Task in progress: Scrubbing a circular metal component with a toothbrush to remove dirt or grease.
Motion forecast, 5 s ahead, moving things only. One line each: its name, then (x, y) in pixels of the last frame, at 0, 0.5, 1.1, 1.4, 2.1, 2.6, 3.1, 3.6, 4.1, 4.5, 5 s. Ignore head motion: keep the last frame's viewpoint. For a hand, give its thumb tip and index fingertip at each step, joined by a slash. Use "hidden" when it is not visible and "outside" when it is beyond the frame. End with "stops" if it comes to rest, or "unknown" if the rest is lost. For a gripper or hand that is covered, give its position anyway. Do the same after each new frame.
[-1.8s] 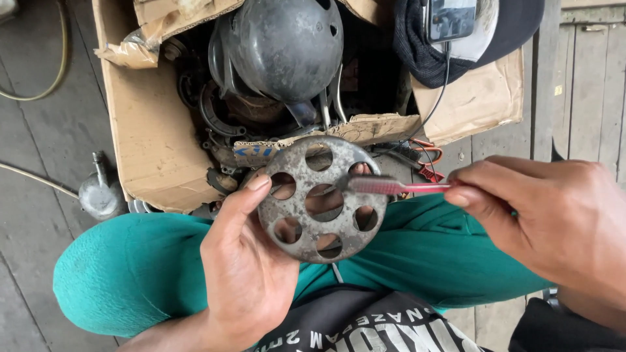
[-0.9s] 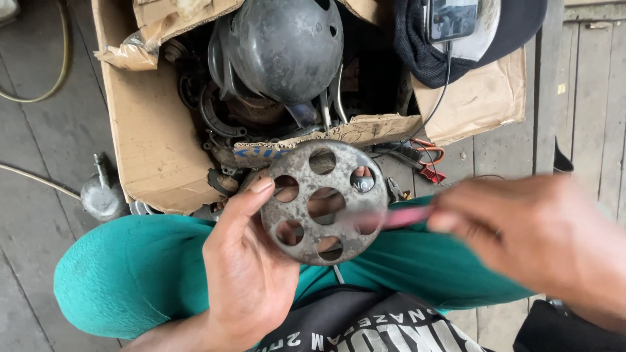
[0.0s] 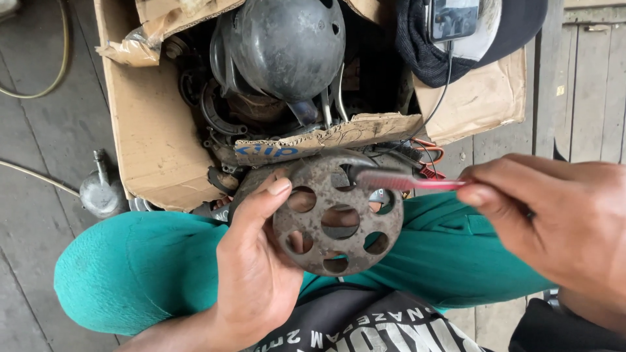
red toothbrush: (427, 184) (425, 185) (410, 212) (422, 196) (412, 209) (411, 209) (416, 199) (424, 180) (426, 177) (428, 169) (404, 215)
left hand: (276, 193)/(297, 177) (274, 192)/(301, 173) (269, 191)/(291, 175) (268, 191)/(287, 175) (268, 191)/(290, 178) (265, 188)/(284, 175) (263, 189)/(281, 178) (263, 188)/(281, 177) (262, 188)/(280, 174) (256, 189)/(285, 171) (262, 191)/(281, 177)
right hand: (465, 184)/(475, 182) (462, 186)/(466, 186) (445, 218)/(453, 211) (461, 201)/(458, 196) (450, 215)/(455, 206) (452, 204)/(459, 200) (452, 205)/(452, 200) (460, 186)/(464, 183) (462, 179)/(466, 179) (456, 183)/(467, 181) (430, 222)/(441, 209)

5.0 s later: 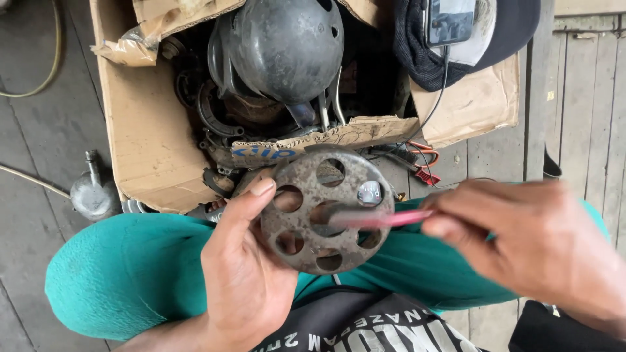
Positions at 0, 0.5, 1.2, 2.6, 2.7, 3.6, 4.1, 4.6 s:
red toothbrush: (403, 217) (397, 227) (411, 206) (416, 208) (408, 225) (400, 236) (391, 261) (398, 245)
left hand: (260, 192)/(279, 178) (263, 191)/(283, 175) (260, 188)/(281, 171) (256, 186)/(289, 158) (254, 186)/(288, 158) (255, 184)/(294, 157) (254, 186)/(289, 163) (251, 186)/(291, 158)
right hand: (428, 224)/(440, 211) (424, 235)/(431, 218) (442, 212)/(442, 197) (450, 215)/(449, 203) (438, 233)/(445, 220) (434, 242)/(433, 222) (420, 262)/(424, 239) (427, 249)/(432, 230)

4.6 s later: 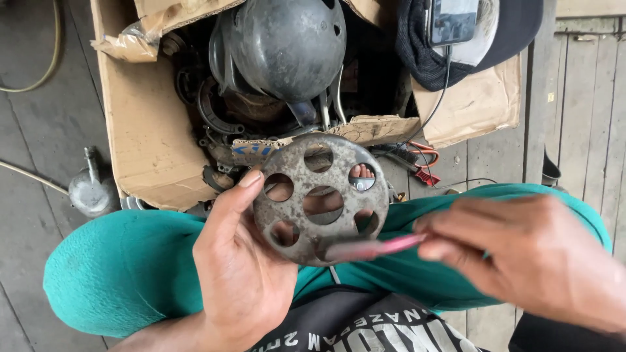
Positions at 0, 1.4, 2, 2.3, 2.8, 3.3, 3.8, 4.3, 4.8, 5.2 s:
round metal part with holes: (322, 201) (309, 183) (315, 188) (324, 211) (321, 226) (320, 219) (345, 213) (358, 205) (366, 223) (352, 214)
red toothbrush: (397, 243) (433, 206) (447, 207) (462, 215) (497, 210) (476, 158) (564, 166) (460, 199) (482, 156) (435, 199)
left hand: (250, 182)/(291, 154) (232, 171)/(262, 147) (235, 170)/(269, 151) (246, 176)/(299, 160) (231, 186)/(288, 166) (232, 185)/(286, 161) (327, 267)/(341, 223) (379, 278)/(380, 234) (322, 225)/(356, 201) (300, 205)/(333, 182)
right hand: (426, 248)/(431, 229) (452, 213)/(451, 205) (471, 214)/(456, 196) (473, 216)/(459, 209) (496, 211)/(473, 218) (487, 169)/(464, 200) (585, 176)/(527, 169) (469, 194)/(465, 202) (488, 151)/(486, 155) (445, 195)/(448, 195)

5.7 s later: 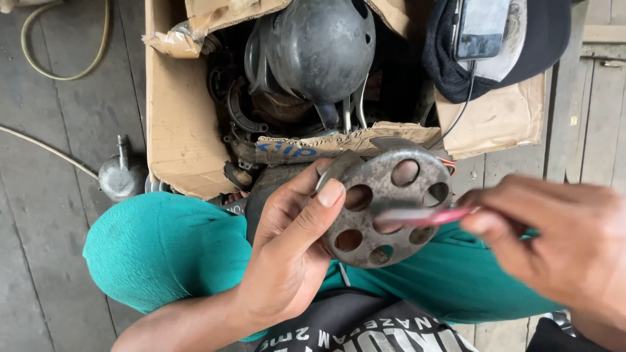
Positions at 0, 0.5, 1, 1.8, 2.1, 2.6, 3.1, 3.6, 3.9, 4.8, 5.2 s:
round metal part with holes: (385, 207) (368, 223) (364, 216) (340, 207) (338, 210) (335, 207) (333, 205) (333, 208) (329, 205) (328, 200) (334, 203)
red toothbrush: (447, 215) (460, 232) (416, 256) (424, 249) (418, 264) (437, 251) (457, 188) (466, 203) (430, 203) (423, 204) (423, 216)
left hand: (335, 195)/(365, 174) (321, 182)/(365, 180) (298, 177)/(358, 162) (271, 170)/(341, 119) (269, 171)/(339, 127) (261, 167)/(335, 120) (263, 166)/(333, 120) (264, 168)/(335, 120) (262, 168)/(332, 120) (264, 163)/(331, 117) (269, 165)/(340, 122)
right hand: (464, 211)/(470, 210) (468, 228)/(476, 228) (433, 255)/(447, 243) (437, 248)/(441, 250) (430, 264)/(439, 261) (456, 250)/(456, 247) (478, 188)/(476, 183) (472, 203)/(469, 198) (456, 207)/(459, 211) (452, 210)/(459, 213) (452, 215)/(454, 212)

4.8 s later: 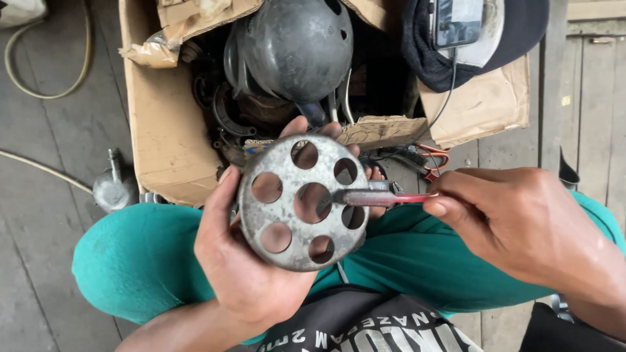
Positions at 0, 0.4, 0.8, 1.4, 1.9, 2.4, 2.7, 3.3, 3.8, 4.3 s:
round metal part with holes: (306, 202) (311, 205) (314, 204) (312, 204) (318, 207) (314, 207) (310, 205) (315, 206) (313, 208) (324, 207)
red toothbrush: (410, 198) (409, 211) (394, 230) (392, 229) (403, 231) (397, 230) (414, 250) (390, 251) (391, 227) (407, 213)
left hand: (239, 170)/(304, 119) (243, 171)/(312, 124) (246, 167)/(310, 119) (247, 168)/(312, 115) (249, 169)/(314, 116) (246, 171)/(313, 124) (242, 171)/(308, 117) (249, 168)/(311, 117) (246, 173)/(310, 125) (258, 171)/(323, 124)
right hand: (438, 204)/(446, 205) (436, 209)/(439, 205) (424, 219)/(427, 220) (416, 226)/(426, 227) (433, 227)/(439, 221) (422, 228)/(429, 230) (441, 247)/(448, 238) (412, 247)/(426, 248) (415, 223)/(430, 230) (430, 208)/(438, 213)

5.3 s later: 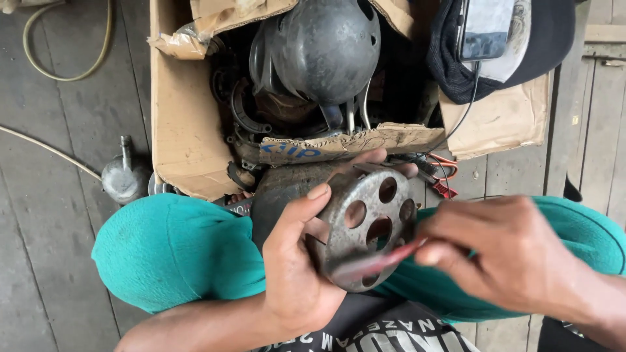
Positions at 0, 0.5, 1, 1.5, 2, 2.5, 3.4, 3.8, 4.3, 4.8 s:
round metal part with holes: (367, 228) (370, 227) (369, 224) (367, 227) (367, 227) (351, 222) (348, 224) (350, 221) (348, 223) (351, 218)
red toothbrush: (403, 252) (419, 205) (399, 236) (410, 228) (427, 207) (458, 176) (451, 187) (419, 237) (429, 209) (447, 185)
left hand: (322, 194)/(382, 152) (330, 193)/(382, 154) (326, 192)/(379, 150) (325, 194)/(389, 151) (320, 193)/(385, 148) (281, 187)/(358, 138) (281, 188)/(362, 134) (276, 189)/(323, 158) (285, 187)/(361, 136) (283, 183)/(350, 141)
right hand: (418, 253)/(430, 244) (442, 206)/(448, 205) (424, 235)/(434, 236) (427, 230)/(439, 231) (442, 208)/(450, 207) (470, 176)/(480, 182) (464, 187)/(473, 192) (443, 233)/(450, 229) (449, 209)/(458, 214) (464, 187)/(470, 192)

